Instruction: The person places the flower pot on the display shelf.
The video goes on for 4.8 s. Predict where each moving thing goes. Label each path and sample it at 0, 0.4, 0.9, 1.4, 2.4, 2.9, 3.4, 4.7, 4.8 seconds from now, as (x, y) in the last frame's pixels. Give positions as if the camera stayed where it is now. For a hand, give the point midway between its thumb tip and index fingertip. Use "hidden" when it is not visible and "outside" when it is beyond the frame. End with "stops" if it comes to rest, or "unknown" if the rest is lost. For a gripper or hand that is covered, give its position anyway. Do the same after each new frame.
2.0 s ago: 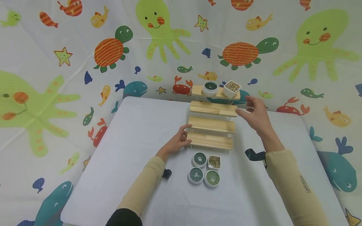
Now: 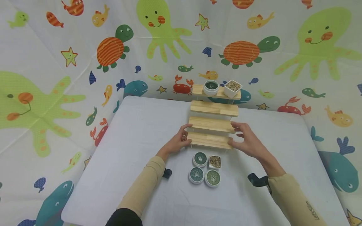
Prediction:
right hand: (227, 133) (224, 140) (221, 146) (218, 151) (212, 160) stops

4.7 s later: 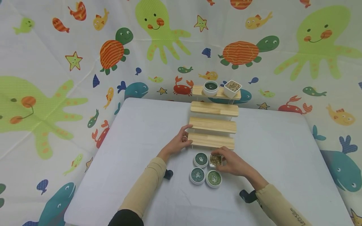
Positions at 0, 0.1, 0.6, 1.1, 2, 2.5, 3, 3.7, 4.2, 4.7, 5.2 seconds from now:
white square flower pot: (216, 161) (216, 160) (216, 154) (219, 143) (220, 133) (222, 128) (223, 125) (223, 119) (223, 117) (221, 113) (219, 111)
right hand: (211, 162) (211, 161) (211, 155) (214, 143) (216, 134) (217, 128) (219, 124) (219, 119) (219, 116) (218, 113) (215, 111)

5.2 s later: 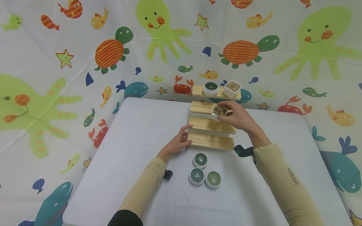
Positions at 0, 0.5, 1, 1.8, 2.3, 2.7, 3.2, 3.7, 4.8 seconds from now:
white square flower pot: (219, 112) (217, 110) (215, 108) (212, 106) stops
right hand: (215, 112) (212, 109) (211, 107) (207, 106) (206, 105) (205, 105) (206, 104) (206, 103) (214, 106)

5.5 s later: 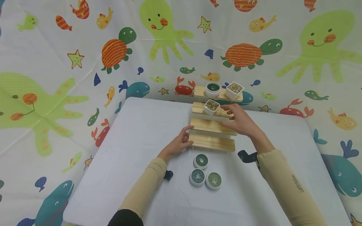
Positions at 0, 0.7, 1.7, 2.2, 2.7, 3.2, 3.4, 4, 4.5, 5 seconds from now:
right hand: (218, 115) (219, 120) (223, 138) (221, 145) (220, 152) (216, 160) (215, 162) (213, 169) (211, 176) (211, 179)

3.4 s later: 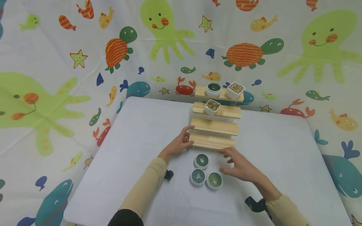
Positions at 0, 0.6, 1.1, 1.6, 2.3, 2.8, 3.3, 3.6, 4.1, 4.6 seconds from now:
round white pot with light green succulent: (214, 181) (214, 181) (214, 181) (214, 181) (214, 181) (215, 180) (215, 180) (215, 180) (216, 176) (221, 163)
right hand: (216, 161) (214, 168) (212, 175) (211, 178) (210, 181) (210, 182) (210, 182) (210, 182) (213, 177) (217, 163)

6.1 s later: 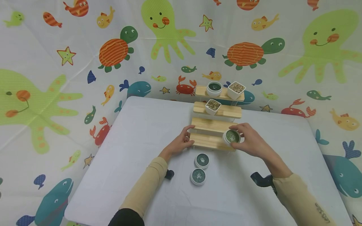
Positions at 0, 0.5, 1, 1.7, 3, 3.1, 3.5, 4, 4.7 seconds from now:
round white pot with light green succulent: (231, 137) (233, 131) (235, 126) (235, 121) (233, 111) stops
right hand: (228, 137) (230, 131) (231, 126) (231, 120) (229, 110) stops

